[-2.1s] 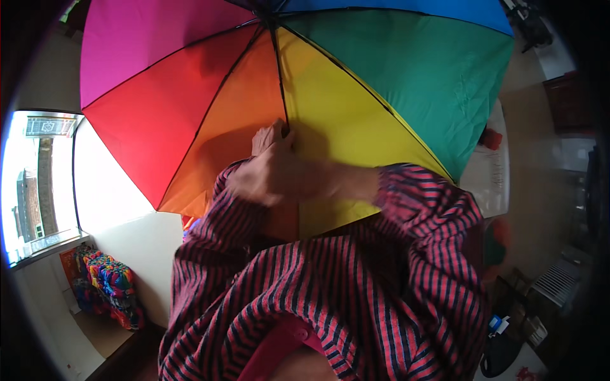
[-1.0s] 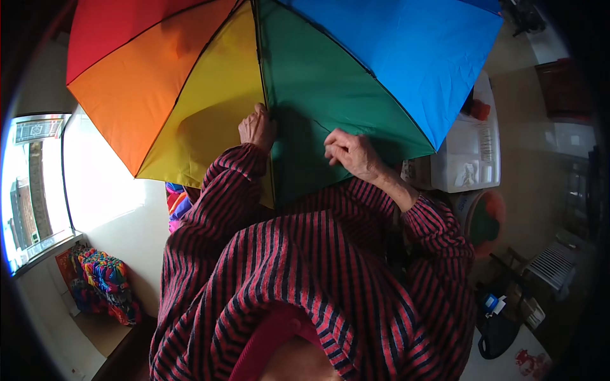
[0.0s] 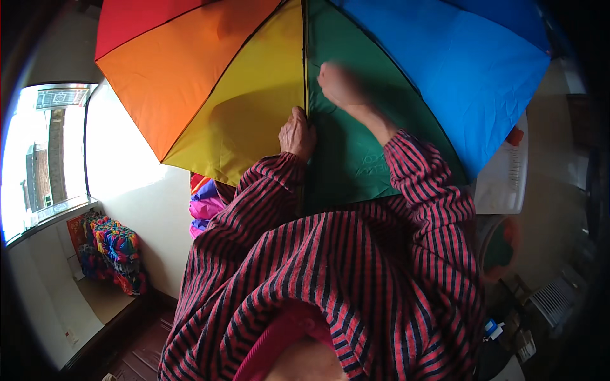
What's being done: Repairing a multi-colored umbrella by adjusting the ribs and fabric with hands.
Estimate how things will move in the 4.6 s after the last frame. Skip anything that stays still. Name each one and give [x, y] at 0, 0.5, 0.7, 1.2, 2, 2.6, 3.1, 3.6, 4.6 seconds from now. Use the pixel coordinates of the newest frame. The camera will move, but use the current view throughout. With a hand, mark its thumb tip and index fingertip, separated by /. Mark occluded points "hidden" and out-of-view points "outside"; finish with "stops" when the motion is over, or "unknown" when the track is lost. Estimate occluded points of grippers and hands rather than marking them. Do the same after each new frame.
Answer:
rainbow umbrella: [313, 76] [311, 64] [312, 67] [311, 105] [308, 107] [307, 102] [306, 100] [310, 96] [307, 102]
needle with black thread: [317, 81] [381, 55] [383, 59] [366, 79] [344, 106] [349, 98] [351, 100] [354, 102] [338, 99]
left hand: [311, 123]/[302, 115] [308, 122]/[300, 115] [308, 121]/[300, 114] [308, 122]/[299, 118] [301, 121]/[303, 122] [296, 117]/[298, 119] [293, 116]/[295, 119] [304, 115]/[305, 116] [305, 121]/[306, 119]
right hand: [316, 71]/[321, 73] [404, 37]/[399, 34] [410, 42]/[404, 39] [364, 68]/[364, 70] [313, 118]/[317, 120] [312, 113]/[316, 114] [313, 111]/[317, 117] [314, 110]/[318, 111] [313, 116]/[318, 119]

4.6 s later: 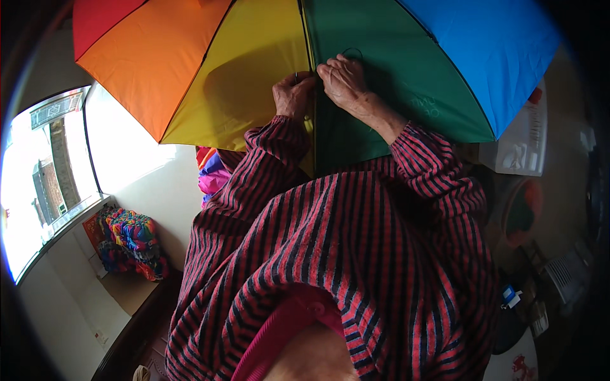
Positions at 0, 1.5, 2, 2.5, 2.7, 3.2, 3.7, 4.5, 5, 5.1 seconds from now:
rainbow umbrella: [313, 57] [314, 53] [311, 52] [311, 49] [313, 43] [313, 49] [311, 49] [310, 45] stops
needle with black thread: [347, 51] [361, 40] [350, 54] hidden hidden hidden [293, 58] [280, 42] [302, 51] [296, 48]
small black thread snips: [296, 76] [294, 76] [298, 77] hidden hidden hidden [299, 99] [300, 95] stops
left hand: [313, 77]/[313, 75] [312, 79]/[310, 76] [314, 78]/[313, 75] [305, 77]/[300, 75] [301, 77]/[296, 74] [309, 72]/[303, 68] [294, 69]/[296, 70] [299, 92]/[309, 76] [297, 63]/[299, 64] [293, 64]/[294, 67]
right hand: [321, 71]/[326, 74] [395, 9]/[393, 11] [324, 69]/[327, 70] [309, 63]/[311, 63] [296, 64]/[296, 63] outside [306, 65]/[306, 67] outside [309, 56]/[308, 56] [307, 58]/[305, 59]

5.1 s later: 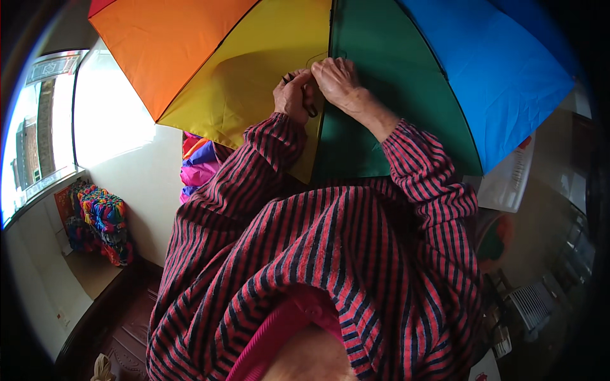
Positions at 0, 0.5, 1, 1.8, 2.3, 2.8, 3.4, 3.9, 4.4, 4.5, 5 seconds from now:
rainbow umbrella: [331, 55] [330, 56] [336, 58] [333, 46] [337, 28] stops
needle with black thread: [315, 57] [327, 45] [310, 46] [335, 15] [347, 2] [334, 9] [334, 3] [337, 7] hidden hidden hidden
small black thread snips: [310, 105] hidden hidden hidden hidden [310, 37] hidden hidden hidden hidden hidden
left hand: [307, 72]/[308, 75] [319, 77]/[317, 77] [325, 84]/[319, 82] [317, 78]/[313, 71] [314, 12]/[314, 10] [321, 7]/[323, 9] [316, 5]/[319, 10] [314, 6]/[319, 10] [324, 7]/[324, 8] [325, 7]/[325, 9] [330, 10]/[329, 10]
right hand: [323, 69]/[320, 69] [327, 2]/[327, 11] outside [269, 117]/[270, 121] [362, 0]/[365, 4] [343, 8]/[343, 12] [342, 4]/[343, 5] [347, 5]/[347, 5] [344, 6]/[343, 3] [355, 3]/[354, 1] outside

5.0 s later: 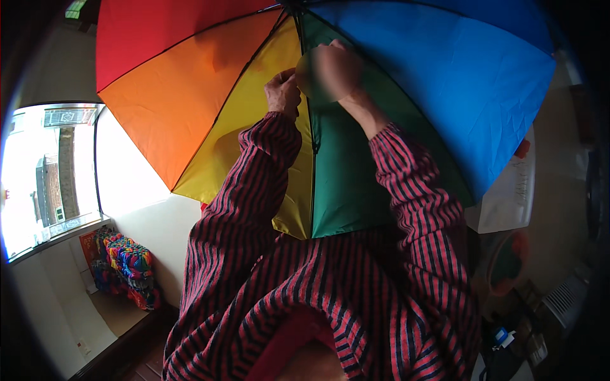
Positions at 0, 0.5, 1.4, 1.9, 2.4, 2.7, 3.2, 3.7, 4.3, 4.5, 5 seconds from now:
rainbow umbrella: [315, 88] [315, 88] [315, 87] [314, 85] [314, 87] [314, 87] [313, 88] [313, 85] [311, 82] [306, 83] [316, 69]
needle with black thread: hidden hidden hidden [365, 54] [332, 67] [313, 67] hidden hidden hidden hidden hidden
small black thread snips: hidden [297, 105] hidden hidden [295, 77] [293, 76] [293, 77] hidden hidden hidden hidden
left hand: [303, 74]/[303, 73] [299, 71]/[301, 71] [297, 69]/[298, 71] [305, 75]/[300, 72] [307, 78]/[300, 70] [308, 75]/[304, 68] [308, 75]/[304, 69] [301, 76]/[301, 74] [303, 74]/[305, 72] [301, 76]/[302, 73] [298, 77]/[290, 79]
right hand: [330, 51]/[331, 51] [316, 65]/[317, 66] [316, 67]/[315, 63] [400, 27]/[398, 30] [345, 50]/[346, 50] [317, 64]/[320, 64] [320, 67]/[322, 69] [318, 61]/[322, 59] [314, 59]/[311, 55] [308, 57]/[307, 58] [286, 66]/[290, 65]

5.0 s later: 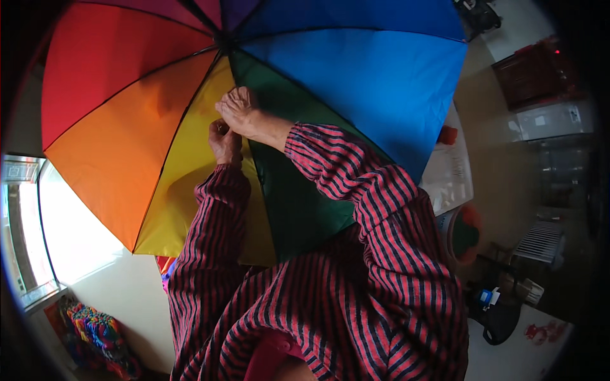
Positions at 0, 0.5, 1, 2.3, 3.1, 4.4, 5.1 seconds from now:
rainbow umbrella: [253, 110] [251, 117] [249, 135] [249, 129] [252, 128] [247, 127] [256, 130]
needle with black thread: hidden hidden [204, 137] [229, 100] [235, 94] [226, 104] [218, 123]
small black thread snips: hidden hidden hidden [240, 134] hidden [223, 115] hidden
left hand: [237, 119]/[229, 122] [242, 118]/[236, 124] [241, 117]/[229, 118] [226, 105]/[225, 107] [246, 121]/[243, 110] [237, 112]/[237, 113] [240, 120]/[229, 115]
right hand: [226, 110]/[228, 108] [218, 109]/[223, 103] [182, 107]/[198, 104] [241, 99]/[244, 100] [227, 70]/[231, 74] [209, 76]/[212, 80] [172, 155]/[168, 152]

